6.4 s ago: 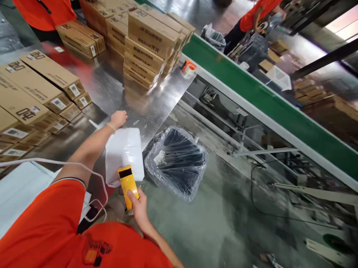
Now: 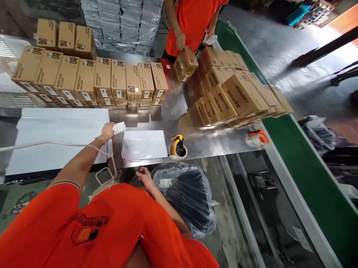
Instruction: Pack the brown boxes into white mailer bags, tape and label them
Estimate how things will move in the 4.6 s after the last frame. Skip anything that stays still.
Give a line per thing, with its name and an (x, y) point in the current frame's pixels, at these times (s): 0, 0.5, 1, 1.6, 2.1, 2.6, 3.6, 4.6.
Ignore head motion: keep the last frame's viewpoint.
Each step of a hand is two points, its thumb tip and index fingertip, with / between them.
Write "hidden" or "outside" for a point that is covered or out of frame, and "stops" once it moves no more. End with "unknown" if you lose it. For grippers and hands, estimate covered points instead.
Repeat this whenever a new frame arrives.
white shipping label: (119, 128) (121, 125) (136, 155) (139, 154) (140, 140) (141, 140) (147, 165) (159, 147)
left hand: (115, 131)/(114, 126) (114, 128)/(118, 128) (142, 143)/(141, 142) (146, 143)/(144, 141) (140, 130)/(136, 127) (141, 129)/(137, 127) (158, 163)/(149, 159) (157, 136)/(151, 133)
right hand: (134, 171)/(139, 169) (144, 161)/(143, 161) (142, 153)/(144, 155) (153, 149)/(152, 151) (150, 153)/(151, 154) (152, 155)/(152, 156) (151, 156)/(154, 157) (160, 159)/(164, 166)

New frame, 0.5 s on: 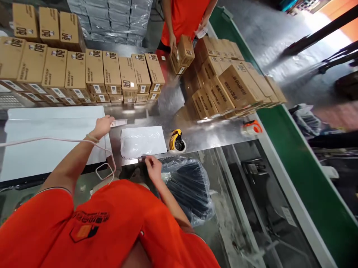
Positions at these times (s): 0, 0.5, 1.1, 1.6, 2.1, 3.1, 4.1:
white shipping label: (118, 123) (136, 153) (139, 151) (139, 138) (141, 138) (148, 162) (158, 143)
left hand: (111, 126)/(115, 126) (142, 140)/(141, 139) (146, 140)/(144, 139) (139, 127)/(135, 125) (140, 126)/(136, 124) (160, 160)/(151, 157) (156, 132)/(150, 129)
right hand: (144, 158)/(144, 158) (143, 151)/(144, 152) (153, 146)/(152, 148) (151, 150)/(151, 151) (153, 152)/(153, 153) (152, 152)/(155, 153) (161, 155)/(164, 161)

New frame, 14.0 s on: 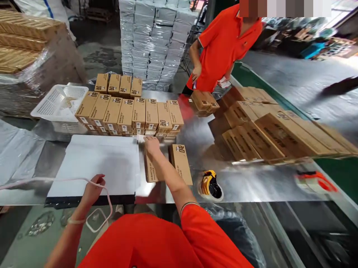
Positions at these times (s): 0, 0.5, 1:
brown cardboard box: (153, 165) (152, 162) (143, 193)
left hand: (105, 182)/(104, 178) (87, 194)/(90, 188) (91, 202)/(91, 194)

